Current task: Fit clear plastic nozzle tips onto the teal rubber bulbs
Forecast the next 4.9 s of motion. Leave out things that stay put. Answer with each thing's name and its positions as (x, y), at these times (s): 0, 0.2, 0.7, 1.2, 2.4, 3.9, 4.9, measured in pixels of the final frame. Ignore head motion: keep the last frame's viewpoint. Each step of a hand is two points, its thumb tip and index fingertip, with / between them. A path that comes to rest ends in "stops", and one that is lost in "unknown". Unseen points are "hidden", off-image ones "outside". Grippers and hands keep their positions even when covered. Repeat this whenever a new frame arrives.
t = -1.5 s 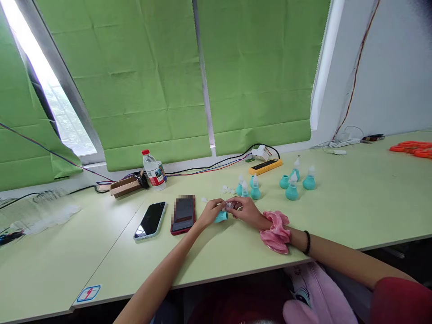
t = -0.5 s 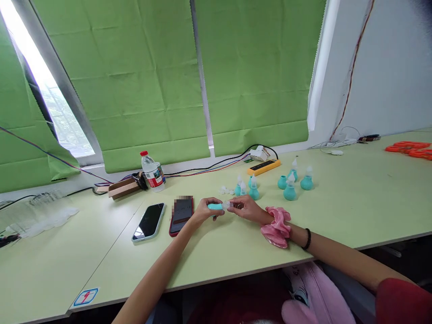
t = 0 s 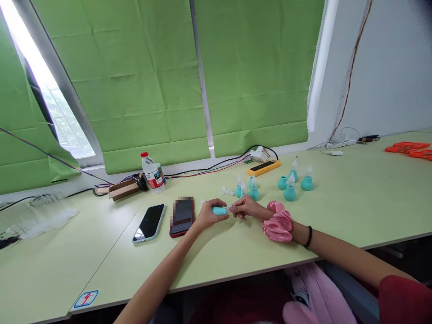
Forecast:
teal rubber bulb: (219, 211) (221, 212) (222, 210) (222, 210) (220, 212) (233, 218) (238, 208)
clear plastic nozzle tip: (203, 202) (203, 202) (203, 202) (203, 202) (203, 202) (204, 200) (222, 199)
left hand: (228, 216)/(227, 208) (228, 216)/(229, 208) (230, 212)/(229, 207) (231, 212)/(231, 207) (232, 217)/(226, 219) (203, 211)/(210, 209) (220, 199)/(219, 196)
right hand: (230, 210)/(233, 216) (231, 210)/(234, 215) (231, 206)/(232, 212) (230, 204)/(233, 214) (231, 206)/(232, 213) (228, 209)/(227, 208) (228, 207)/(231, 210)

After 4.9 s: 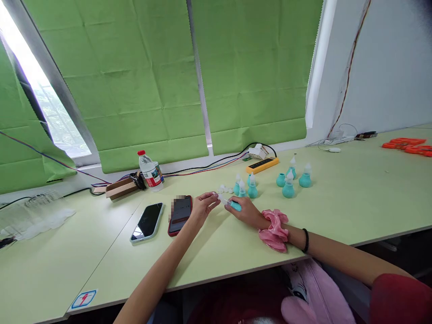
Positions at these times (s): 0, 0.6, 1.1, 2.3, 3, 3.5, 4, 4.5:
teal rubber bulb: (236, 206) (237, 207) (235, 207) (232, 203) (200, 193) stops
clear plastic nozzle base: (227, 203) (228, 203) (227, 202) (223, 195) (197, 184) stops
clear plastic nozzle tip: (220, 197) (222, 200) (222, 200) (217, 190) (195, 179) (197, 182) stops
slim teal bulb with nozzle: (236, 189) (236, 189) (236, 189) (236, 189) (236, 189) (236, 189) (238, 183) (232, 174)
clear plastic nozzle base: (223, 188) (223, 188) (223, 188) (223, 188) (223, 188) (222, 197) (222, 206) (222, 206)
left hand: (218, 197)/(216, 195) (221, 197)/(222, 198) (220, 197)/(221, 198) (219, 190)/(219, 188) (200, 182)/(196, 171) (233, 194)/(233, 188) (222, 213)/(227, 200) (222, 214)/(225, 198)
right hand: (225, 206)/(229, 208) (227, 207)/(228, 208) (225, 205)/(229, 212) (230, 192)/(223, 202) (225, 218)/(221, 216) (224, 221)/(222, 223) (227, 209)/(221, 203) (228, 208)/(220, 202)

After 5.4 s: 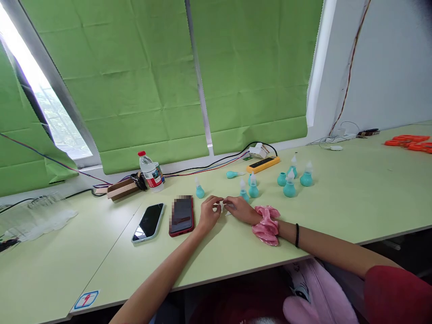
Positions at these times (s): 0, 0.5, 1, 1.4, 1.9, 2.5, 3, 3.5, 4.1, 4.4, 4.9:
clear plastic nozzle base: hidden hidden (240, 210) (229, 214) (228, 209) (227, 208) (227, 206) (226, 205) (226, 206) (225, 202) (224, 206)
left hand: (219, 207)/(226, 201) (221, 214)/(231, 207) (220, 216)/(223, 211) (219, 213)/(222, 213) (221, 208)/(222, 208) (227, 210)/(225, 207) (223, 207)/(226, 201) (221, 209)/(226, 201) (223, 211)/(228, 204) (219, 201)/(224, 199) (224, 201)/(229, 205)
right hand: (226, 207)/(222, 206) (233, 206)/(224, 203) (243, 216)/(235, 208) (237, 218)/(221, 212) (232, 216)/(223, 208) (230, 217)/(221, 206) (229, 212)/(222, 207) (228, 208)/(224, 207) (228, 209)/(224, 208) (225, 209)/(221, 199) (224, 214)/(218, 197)

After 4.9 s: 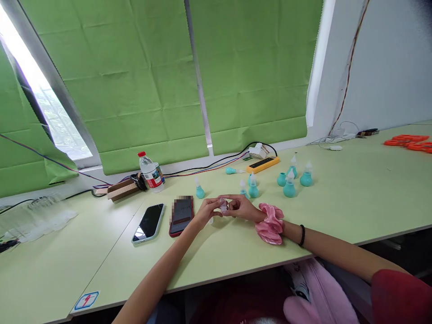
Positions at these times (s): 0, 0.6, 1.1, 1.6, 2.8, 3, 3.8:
teal rubber bulb: (281, 180) (281, 180) (281, 180) (273, 174) (237, 211) stops
clear plastic nozzle base: (223, 206) (222, 204) (220, 201) (222, 202) (226, 206) (229, 207) (232, 212)
left hand: (224, 201)/(229, 206) (224, 203)/(227, 204) (225, 203)/(223, 199) (226, 206)/(223, 200) (224, 205)/(226, 205) (226, 207)/(228, 206) (233, 215)/(232, 212)
right hand: (224, 214)/(218, 197) (227, 214)/(221, 195) (266, 164)/(273, 168) (263, 163)/(271, 167) (235, 214)/(233, 215) (238, 214)/(234, 214) (235, 220)/(238, 219)

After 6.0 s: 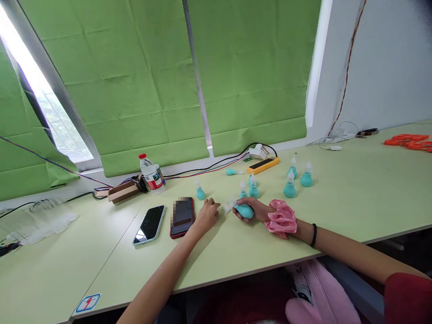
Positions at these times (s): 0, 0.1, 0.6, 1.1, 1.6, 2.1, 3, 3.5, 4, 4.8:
teal rubber bulb: (246, 212) (245, 212) (245, 215) (247, 215) (248, 215) (248, 218) (262, 183) (266, 192) stops
clear plastic nozzle base: (232, 206) (231, 207) (231, 209) (232, 210) (232, 211) (234, 214) (258, 174) (265, 180) stops
clear plastic nozzle tip: hidden hidden (222, 199) (223, 204) (224, 207) (227, 212) (256, 169) (263, 175) (265, 176) (267, 177)
clear plastic nozzle piece: hidden hidden hidden hidden hidden hidden (231, 210) (231, 210) (231, 210) (216, 214)
left hand: (216, 212)/(222, 206) (215, 211)/(221, 205) (223, 204)/(220, 198) (226, 210)/(224, 201) (228, 214)/(229, 206) (229, 219)/(228, 213) (222, 212)/(228, 201) (224, 212)/(231, 207) (221, 209)/(225, 210) (212, 202)/(214, 200)

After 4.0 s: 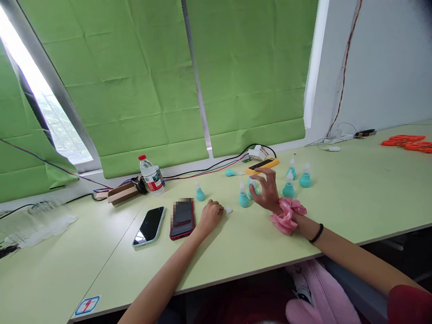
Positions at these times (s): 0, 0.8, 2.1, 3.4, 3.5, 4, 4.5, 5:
clear plastic nozzle piece: (229, 211) (216, 215) (219, 213) stops
left hand: (221, 210)/(224, 211) (212, 203)/(214, 201) (215, 210)/(221, 209) (213, 211)/(221, 205) (213, 212)/(222, 207) (214, 211)/(222, 204) (215, 209)/(221, 202) (219, 214)/(221, 208)
right hand: (251, 187)/(249, 180) (218, 218)/(213, 215) (224, 214)/(219, 210) (226, 213)/(223, 214) (226, 213)/(223, 214) (226, 213)/(224, 214) (225, 214)/(223, 212) (223, 213)/(221, 210)

